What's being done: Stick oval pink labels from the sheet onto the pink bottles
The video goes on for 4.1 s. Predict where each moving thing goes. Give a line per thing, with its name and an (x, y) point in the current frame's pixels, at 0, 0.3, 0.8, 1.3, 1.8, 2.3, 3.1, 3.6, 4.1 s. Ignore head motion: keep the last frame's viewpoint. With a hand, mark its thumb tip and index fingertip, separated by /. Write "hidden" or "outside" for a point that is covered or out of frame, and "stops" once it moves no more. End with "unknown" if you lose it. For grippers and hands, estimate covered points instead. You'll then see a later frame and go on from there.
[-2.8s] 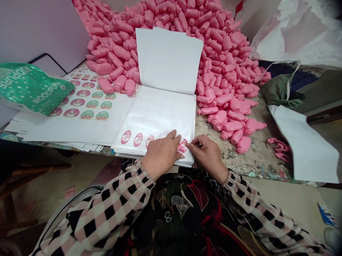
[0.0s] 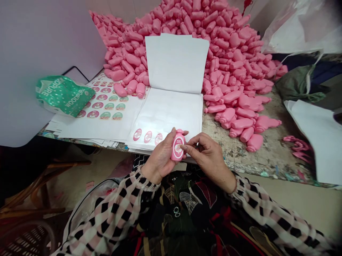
pink plastic bottle: (243, 124) (243, 124) (243, 124) (243, 124) (243, 124) (246, 121) (174, 156) (161, 155) (170, 143)
small metal tweezers: (188, 147) (188, 148) (192, 147) (192, 145) (203, 140) (232, 128) (181, 174) (190, 142) (188, 139)
right hand: (185, 146)/(188, 149) (185, 147)/(187, 149) (188, 146)/(193, 145) (191, 146)/(196, 145) (202, 140)/(205, 144) (233, 129)/(230, 125) (188, 166)/(169, 156) (191, 142)/(188, 142) (189, 140)/(189, 142)

